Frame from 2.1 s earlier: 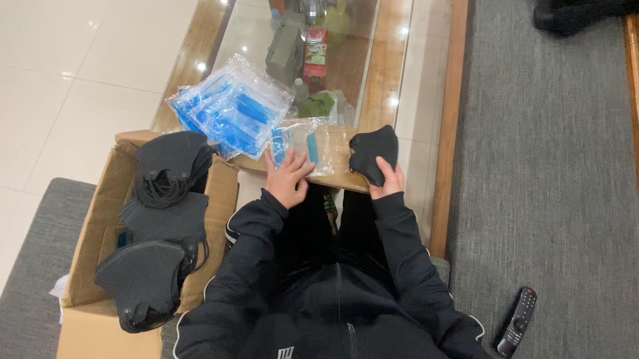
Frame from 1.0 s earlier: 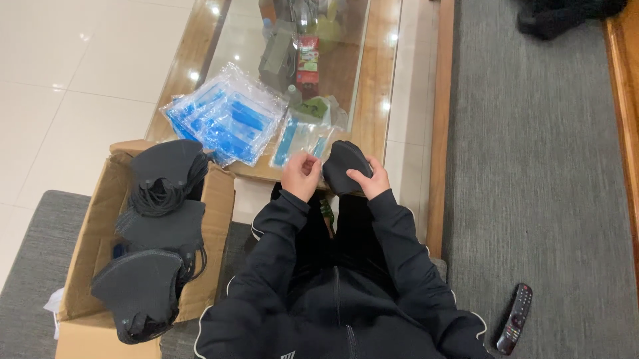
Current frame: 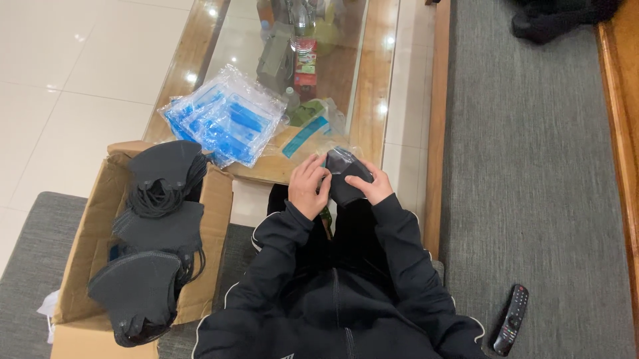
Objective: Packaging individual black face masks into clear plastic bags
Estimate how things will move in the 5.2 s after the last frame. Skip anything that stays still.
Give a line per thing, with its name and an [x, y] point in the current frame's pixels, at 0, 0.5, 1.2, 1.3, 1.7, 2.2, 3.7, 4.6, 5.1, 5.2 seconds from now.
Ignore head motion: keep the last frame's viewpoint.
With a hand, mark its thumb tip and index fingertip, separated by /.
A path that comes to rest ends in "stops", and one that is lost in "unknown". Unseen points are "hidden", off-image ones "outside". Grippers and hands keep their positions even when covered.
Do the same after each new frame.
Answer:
small stack of black face masks: [347, 177] [351, 177] [337, 180] [337, 178] [335, 177] [335, 193] [346, 160] [354, 165] [472, 192] [483, 203]
clear plastic bag with blue stripe: [316, 143] [329, 147] [314, 164] [314, 162] [330, 170] [337, 190] [344, 157] [354, 159] [482, 189] [492, 201]
left hand: [328, 174]/[328, 175] [317, 178]/[287, 159] [326, 181]/[318, 173] [325, 180]/[318, 172] [335, 189]/[329, 177] [324, 196]/[323, 184] [325, 174]/[300, 139] [332, 175]/[322, 153] [319, 195]/[317, 183] [319, 196]/[317, 183]
right hand: [344, 177]/[353, 160] [353, 170]/[361, 161] [346, 183]/[349, 171] [347, 186]/[350, 170] [347, 178]/[354, 165] [345, 186]/[348, 167] [344, 172]/[365, 143] [353, 179]/[370, 162] [464, 195]/[487, 206] [476, 202]/[497, 216]

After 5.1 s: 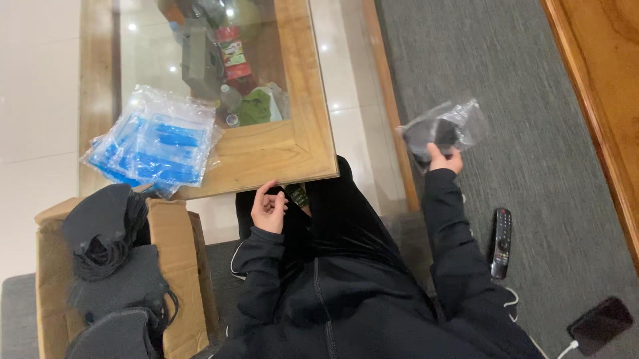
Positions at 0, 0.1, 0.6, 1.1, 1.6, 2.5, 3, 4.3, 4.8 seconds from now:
small stack of black face masks: [433, 136] [448, 142] [456, 154] stops
clear plastic bag with blue stripe: [442, 130] [456, 137] [459, 153] stops
thick stack of black face masks: [103, 227] [103, 227] [103, 227] [103, 227] [103, 227] [98, 229] [96, 232] [83, 222] outside
left hand: [280, 193]/[274, 181] [281, 194]/[274, 181] [280, 197]/[272, 185] [263, 213]/[245, 194] [61, 352]/[29, 343] [83, 236]/[50, 243] [78, 239]/[32, 247] [81, 244]/[68, 221] outside
right hand: [427, 141]/[452, 144] [442, 143]/[465, 149] [452, 155]/[474, 167] [394, 144]/[418, 134] [302, 190]/[299, 176] [302, 189]/[299, 174] [303, 193]/[300, 177] [302, 191]/[299, 176] [290, 200]/[291, 181]

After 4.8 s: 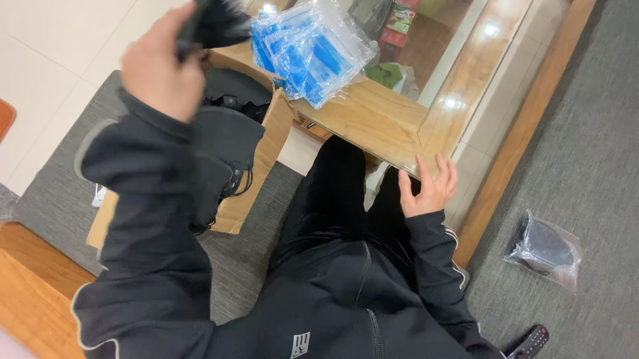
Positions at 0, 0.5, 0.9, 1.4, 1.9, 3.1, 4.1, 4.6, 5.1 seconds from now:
thick stack of black face masks: [215, 24] [400, 153] [420, 135] [412, 140] [411, 139] [388, 144] [382, 141] [379, 141] [372, 143]
left hand: [196, 58]/[198, 10] [386, 162]/[413, 148] [415, 137]/[426, 87] [405, 148]/[424, 127] [392, 145]/[423, 122] [396, 156]/[384, 142] [391, 152]/[377, 136] [388, 153]/[378, 139] [385, 156]/[378, 148]
right hand: [402, 172]/[414, 158] [406, 180]/[416, 149] [418, 151]/[441, 129] [416, 152]/[430, 135] [419, 156]/[429, 135] [409, 158]/[434, 137] [410, 151]/[421, 138] [405, 155]/[409, 151] [419, 150]/[423, 147]

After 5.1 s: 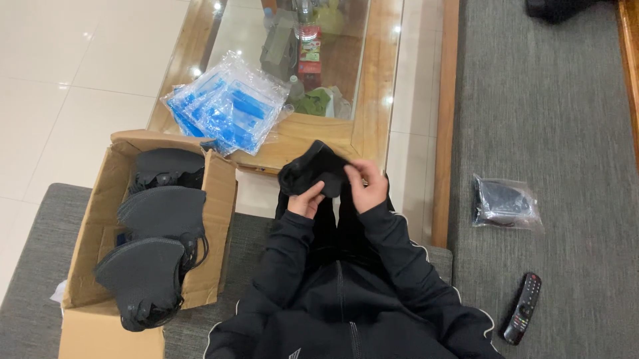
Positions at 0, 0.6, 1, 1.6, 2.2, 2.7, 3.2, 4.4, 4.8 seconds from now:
black face mask: [327, 162] [357, 151] [357, 150] [358, 147] [358, 148] [358, 148] [358, 148] hidden hidden
black face mask: hidden hidden hidden hidden hidden hidden [321, 158] [358, 147] [356, 148]
left hand: [324, 181]/[316, 176] [318, 179]/[310, 170] [320, 181]/[312, 169] [320, 178]/[315, 169] [323, 181]/[318, 173] [326, 178]/[318, 172] [325, 179]/[316, 172] [311, 176]/[311, 170] [315, 177]/[311, 172]
right hand: [348, 166]/[351, 162] [372, 158]/[378, 156] [357, 166]/[367, 155] [357, 165]/[368, 151] [331, 181]/[340, 158] [334, 177]/[337, 157] [330, 181]/[330, 174] [370, 161]/[376, 154] [368, 163]/[374, 149]

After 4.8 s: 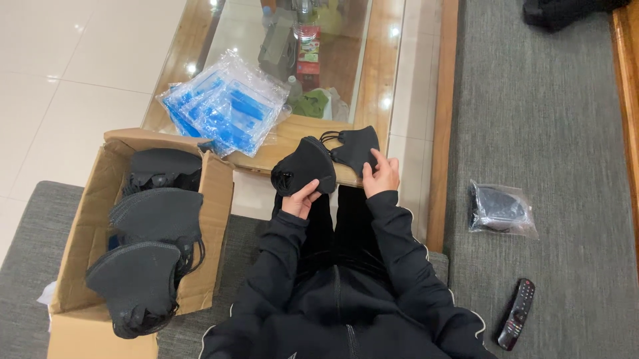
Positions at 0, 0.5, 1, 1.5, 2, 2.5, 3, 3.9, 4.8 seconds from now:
black face mask: hidden hidden hidden hidden hidden [323, 158] [320, 160] [360, 148] [357, 150]
right hand: [367, 164]/[374, 150] [367, 165]/[370, 152] [369, 164]/[372, 151] [355, 169]/[351, 159] [336, 175]/[336, 157] [334, 179]/[333, 165] [331, 181]/[330, 175] [369, 163]/[374, 156] [359, 170]/[366, 157]

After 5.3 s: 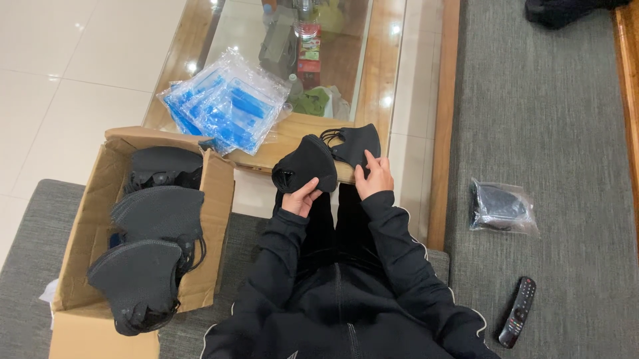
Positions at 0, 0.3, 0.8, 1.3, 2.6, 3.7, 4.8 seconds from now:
black face mask: hidden hidden hidden hidden [322, 176] [357, 148] [360, 147]
left hand: [318, 176]/[312, 174] [318, 175]/[314, 174] [319, 176]/[317, 172] [321, 178]/[316, 172] [311, 175]/[311, 172] [312, 175]/[310, 171] [324, 182]/[321, 185]
right hand: [359, 167]/[366, 152] [352, 171]/[359, 152] [330, 177]/[335, 155] [333, 175]/[334, 155] [342, 173]/[339, 169] [369, 160]/[383, 147] [345, 178]/[350, 155]

